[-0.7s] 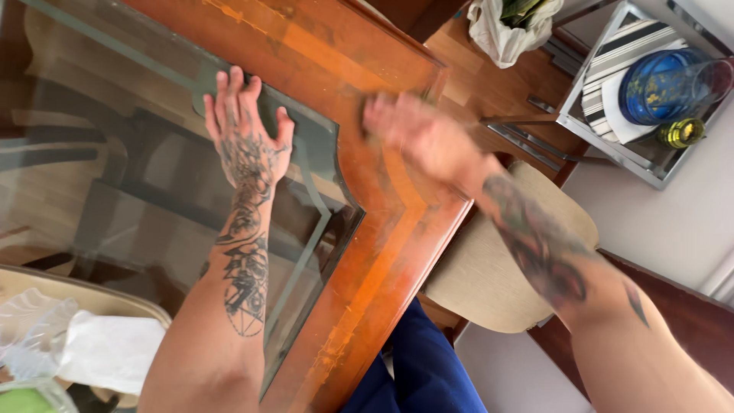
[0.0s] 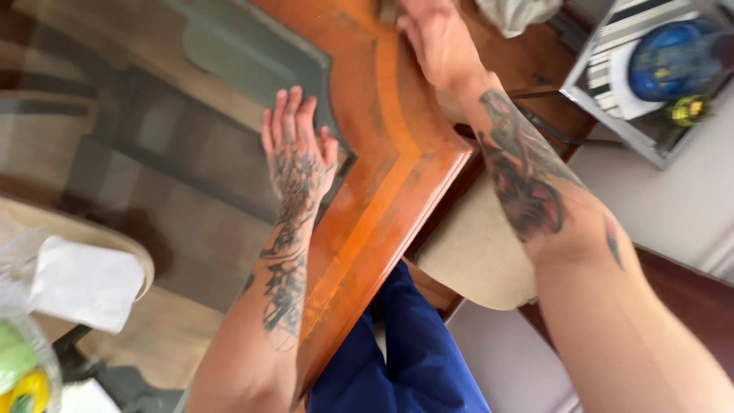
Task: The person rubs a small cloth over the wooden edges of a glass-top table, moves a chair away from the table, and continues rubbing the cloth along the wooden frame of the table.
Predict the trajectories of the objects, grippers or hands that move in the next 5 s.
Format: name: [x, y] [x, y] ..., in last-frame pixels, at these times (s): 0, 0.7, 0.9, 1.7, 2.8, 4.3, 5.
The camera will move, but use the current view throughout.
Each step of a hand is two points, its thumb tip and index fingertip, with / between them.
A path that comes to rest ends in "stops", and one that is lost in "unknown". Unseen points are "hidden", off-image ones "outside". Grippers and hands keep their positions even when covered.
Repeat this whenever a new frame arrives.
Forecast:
small olive-brown cloth: [391, 11] [373, 62] [368, 76] [440, 96] [440, 44] [440, 45] [439, 55]
right hand: [407, 28]/[394, 5] [368, 127]/[347, 92] [396, 108]/[366, 78] [434, 114]/[440, 83] [436, 63]/[447, 28] [438, 67]/[449, 34] [441, 72]/[450, 38]

